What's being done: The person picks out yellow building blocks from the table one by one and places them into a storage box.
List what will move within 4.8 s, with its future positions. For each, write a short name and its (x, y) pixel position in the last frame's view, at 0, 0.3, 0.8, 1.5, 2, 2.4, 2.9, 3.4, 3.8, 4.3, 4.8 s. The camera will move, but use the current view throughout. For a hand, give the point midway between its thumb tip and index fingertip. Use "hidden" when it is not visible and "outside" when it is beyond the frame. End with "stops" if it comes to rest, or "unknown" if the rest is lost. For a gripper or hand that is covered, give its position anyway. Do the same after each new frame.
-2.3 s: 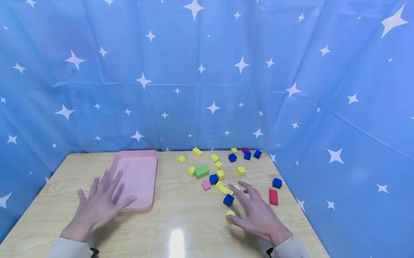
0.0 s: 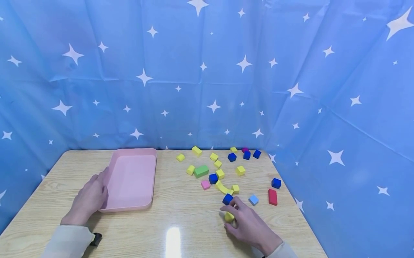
short yellow cylinder block: (229, 216) (229, 216) (224, 216) (205, 205) (180, 188) (152, 185) (124, 195) (125, 201) stops
right hand: (227, 220) (229, 220) (225, 219) (206, 206) (180, 191) (153, 188) (125, 199) (130, 192) (143, 175) (164, 160) (175, 160)

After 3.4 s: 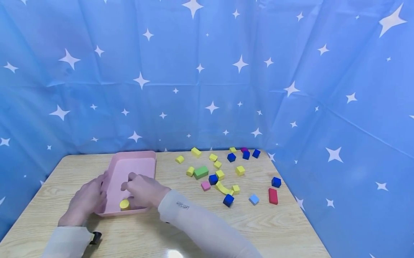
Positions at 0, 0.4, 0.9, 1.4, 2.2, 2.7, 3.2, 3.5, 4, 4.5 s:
short yellow cylinder block: (180, 159) (180, 159) hidden hidden (174, 167) (173, 165) (167, 166) (161, 169) (147, 180) (134, 199)
right hand: (130, 195) (142, 178) (163, 162) (174, 162) (179, 167) (178, 166) (170, 167) (163, 170) (149, 183) (136, 204)

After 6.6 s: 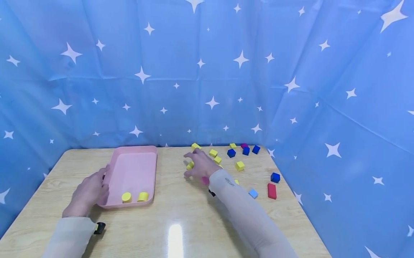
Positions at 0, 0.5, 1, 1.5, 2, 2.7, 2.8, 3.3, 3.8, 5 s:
short yellow cylinder block: (190, 166) (189, 167) (186, 164) (178, 166) (160, 171) (139, 178) (135, 180) (123, 188) hidden (137, 189)
right hand: (189, 165) (187, 169) (187, 167) (179, 170) (161, 175) (139, 182) (137, 183) (124, 190) (125, 186) (163, 162)

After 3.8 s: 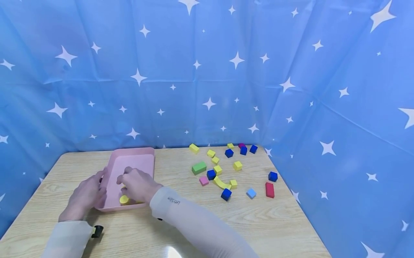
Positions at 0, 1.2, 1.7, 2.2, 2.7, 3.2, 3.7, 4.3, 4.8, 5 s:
yellow rectangular block: (194, 148) (194, 148) (194, 148) (194, 148) (193, 149) (193, 150) (193, 151) (186, 150) (169, 154) (162, 158)
right hand: (123, 189) (161, 163) (181, 154) (192, 150) (194, 150) (197, 152) (197, 151) (188, 151) (172, 157) (164, 160)

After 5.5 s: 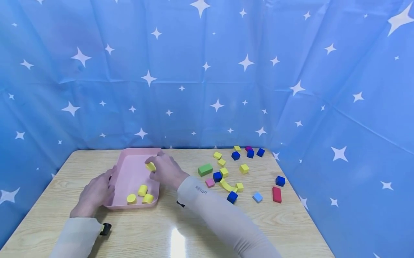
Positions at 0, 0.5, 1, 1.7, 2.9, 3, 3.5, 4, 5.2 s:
yellow rectangular block: (151, 167) (146, 174) (150, 183) stops
right hand: (153, 170) (148, 177) (151, 175) (172, 165) (223, 151) (223, 151) (220, 153) stops

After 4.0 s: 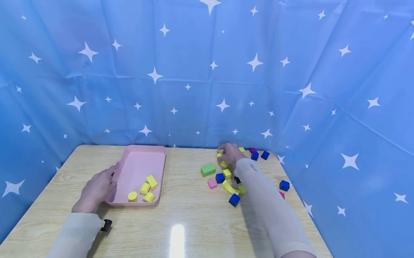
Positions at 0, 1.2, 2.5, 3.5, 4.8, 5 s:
short yellow cylinder block: (220, 153) (218, 153) (187, 158) (160, 167) (158, 172) (158, 172)
right hand: (222, 155) (221, 155) (190, 159) (161, 169) (166, 169) (171, 170)

